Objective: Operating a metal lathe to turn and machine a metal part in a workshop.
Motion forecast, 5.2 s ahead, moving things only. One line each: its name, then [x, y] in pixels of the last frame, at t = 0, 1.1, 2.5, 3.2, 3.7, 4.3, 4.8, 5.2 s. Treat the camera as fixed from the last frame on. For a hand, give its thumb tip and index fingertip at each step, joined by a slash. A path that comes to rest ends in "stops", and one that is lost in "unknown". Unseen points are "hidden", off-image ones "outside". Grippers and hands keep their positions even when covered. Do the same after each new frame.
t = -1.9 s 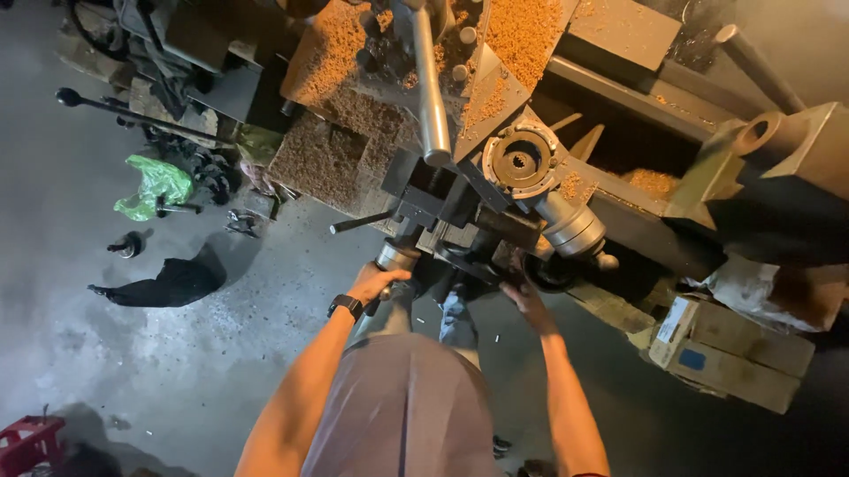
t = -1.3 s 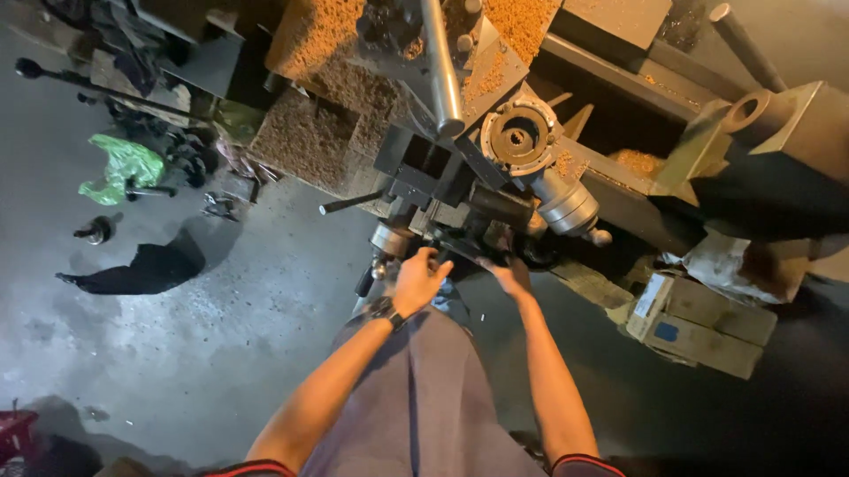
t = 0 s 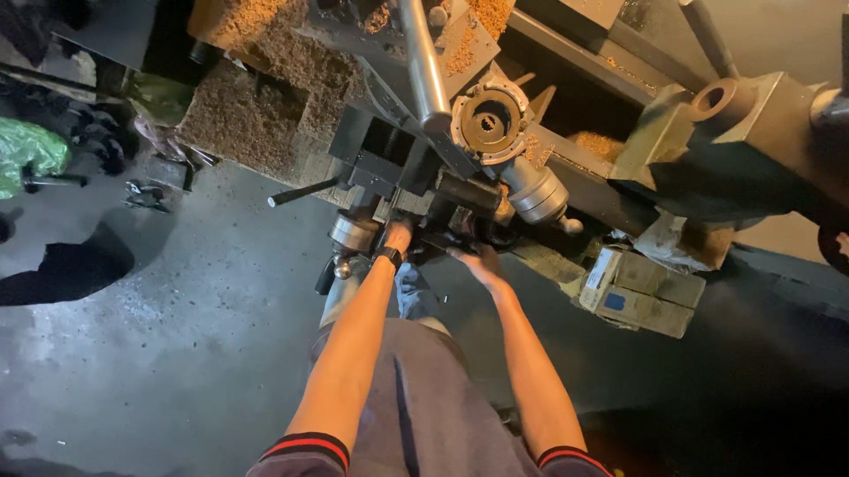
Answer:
large black carriage handwheel: [438, 242] [428, 238] [421, 235] [422, 228] [424, 230] [437, 229] stops
left hand: [412, 220]/[415, 223] [409, 212]/[408, 225] [390, 204]/[397, 217] [411, 217]/[396, 225] [398, 209]/[400, 213] [428, 247]/[422, 247] [361, 243]/[337, 232] [370, 244]/[363, 246]
right hand: [450, 251]/[457, 241] [446, 252]/[457, 237] [438, 246]/[464, 215] [430, 251]/[443, 246] [439, 248]/[447, 230] [437, 239]/[444, 224] [430, 238]/[452, 223] [429, 238]/[451, 227]

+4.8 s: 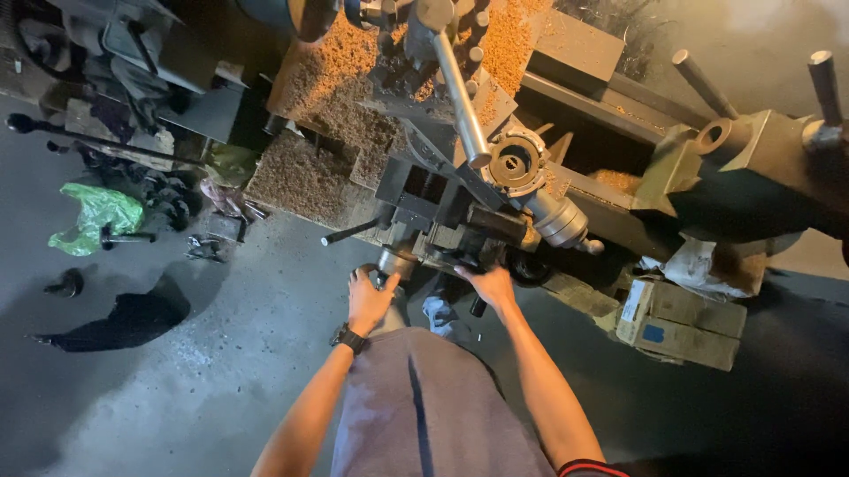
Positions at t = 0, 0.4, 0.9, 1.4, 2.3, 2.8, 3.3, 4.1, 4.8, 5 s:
large black carriage handwheel: [463, 265] [462, 263] [456, 272] [445, 270] stops
silver cross-slide dial with crank handle: [395, 262] [395, 263] [390, 264] [375, 260] stops
left hand: [395, 276]/[372, 267] [402, 278]/[395, 281] [402, 278]/[393, 278] [321, 240]/[296, 237] [436, 274]/[435, 264] [449, 272]/[448, 262] [447, 277]/[443, 270] [438, 273]/[434, 271] [444, 276]/[438, 263] [448, 276]/[443, 261]
right hand: [458, 270]/[478, 256] [457, 270]/[476, 260] [483, 265]/[483, 261] [471, 269]/[475, 268] [477, 274]/[479, 255] [466, 265]/[468, 257] [471, 270]/[476, 257] stops

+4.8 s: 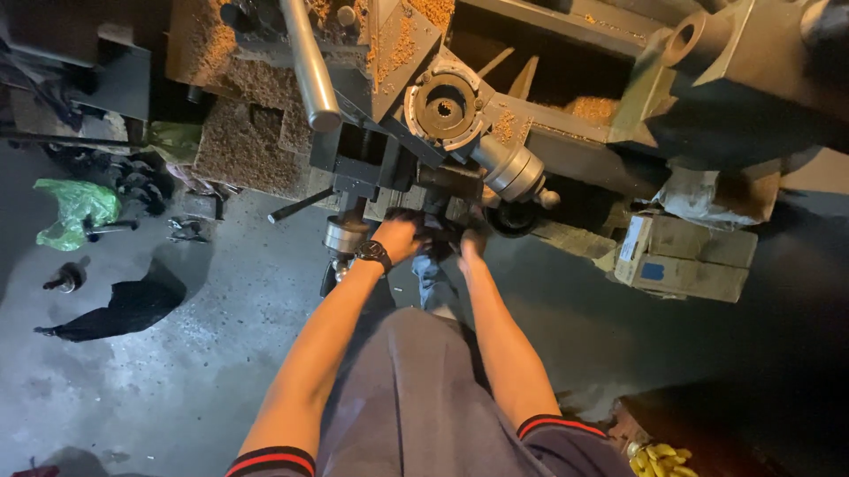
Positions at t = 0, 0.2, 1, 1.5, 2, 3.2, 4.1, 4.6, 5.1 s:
left hand: [425, 240]/[418, 227] [430, 240]/[423, 224] [437, 239]/[436, 230] [420, 241]/[413, 222] [426, 240]/[421, 237] [421, 237]/[415, 235] [362, 246]/[348, 231] [354, 258]/[351, 260] [356, 255]/[347, 254]
right hand: [467, 228]/[465, 216] [466, 229]/[466, 217] [460, 225]/[460, 210] [466, 217]/[461, 207] [459, 222]/[456, 216] [466, 222]/[463, 214] [466, 206]/[465, 194] [465, 207]/[461, 199] [444, 236]/[446, 210]

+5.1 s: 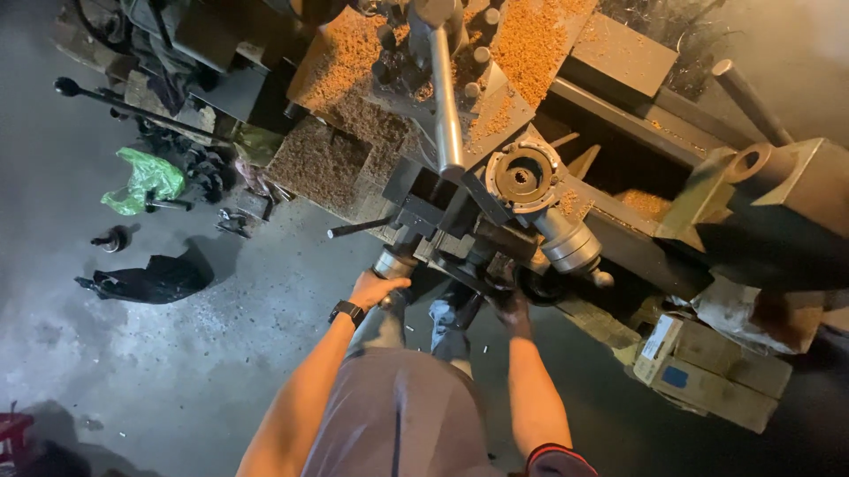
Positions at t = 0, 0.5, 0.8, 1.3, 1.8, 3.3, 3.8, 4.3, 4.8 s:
large black carriage handwheel: [470, 276] [470, 274] [469, 275] [479, 280] [489, 281] [487, 291] [487, 280] [486, 288] [481, 283]
left hand: [406, 282]/[396, 279] [405, 280]/[388, 281] [403, 263]/[370, 236] [477, 274]/[464, 290] [481, 268]/[466, 276] [472, 270]/[471, 272] [487, 276]/[477, 285] [477, 272]/[477, 272] [460, 261]/[462, 263]
right hand: [485, 291]/[494, 267] [491, 291]/[497, 276] [487, 287]/[496, 269] [489, 290]/[501, 291] [485, 283]/[493, 283] [497, 298]/[513, 282] [491, 293]/[502, 284] [500, 296]/[509, 283] [488, 291]/[501, 283]

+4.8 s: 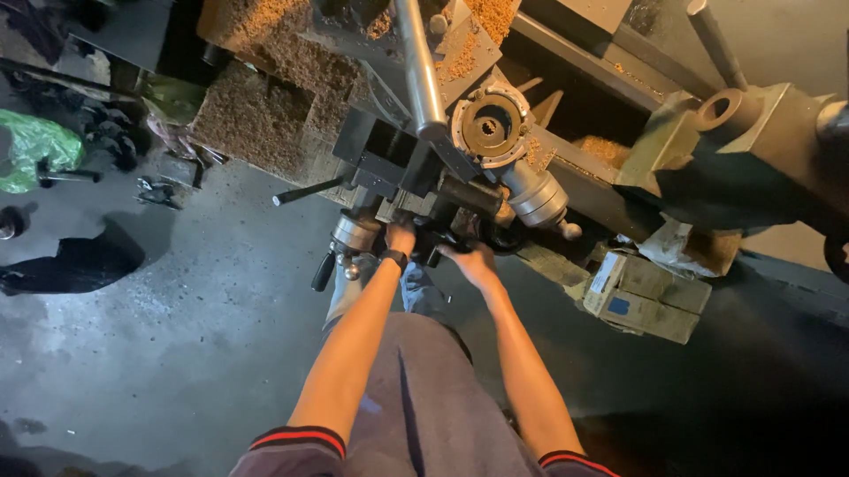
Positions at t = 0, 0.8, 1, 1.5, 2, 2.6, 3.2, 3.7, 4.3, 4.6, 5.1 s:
left hand: [408, 215]/[410, 216] [418, 217]/[415, 223] [410, 218]/[411, 219] [406, 210]/[403, 219] [403, 256]/[400, 244] [359, 250]/[340, 242] [374, 249]/[365, 244] [378, 250]/[361, 247] [377, 247]/[359, 247] [372, 249]/[345, 243] [418, 247]/[417, 225]
right hand: [440, 249]/[451, 238] [451, 258]/[461, 247] [449, 257]/[453, 239] [439, 253]/[449, 244] [422, 244]/[446, 240] [410, 236]/[446, 230] [411, 228]/[442, 235] [410, 231]/[440, 233] [414, 231]/[442, 235] [452, 229]/[466, 233] [457, 240]/[464, 225]

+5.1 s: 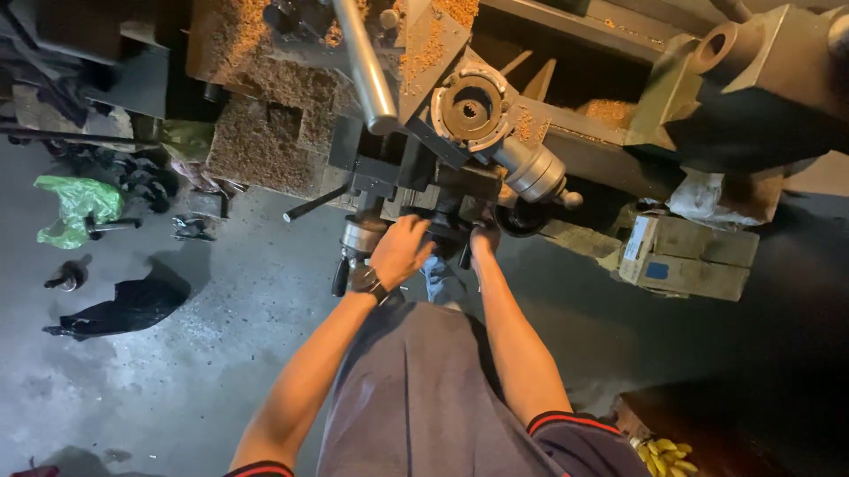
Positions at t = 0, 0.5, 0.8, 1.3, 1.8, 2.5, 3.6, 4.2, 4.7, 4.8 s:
large black carriage handwheel: [444, 224] [443, 225] [443, 224] [440, 221] [438, 223] [432, 226] stops
left hand: [431, 242]/[426, 219] [439, 240]/[431, 233] [431, 238]/[430, 239] [440, 242]/[437, 241] [448, 237]/[444, 227] [425, 245]/[415, 232] [435, 235]/[433, 219] [434, 235]/[426, 218] [436, 234]/[432, 221] [435, 234]/[436, 221]
right hand: [478, 225]/[482, 210] [481, 231]/[480, 209] [479, 232]/[476, 213] [485, 231]/[484, 214] [482, 231]/[478, 221] [469, 230]/[465, 227] [451, 222]/[449, 225] [461, 228]/[457, 228] [493, 226]/[481, 246] [480, 226]/[478, 243]

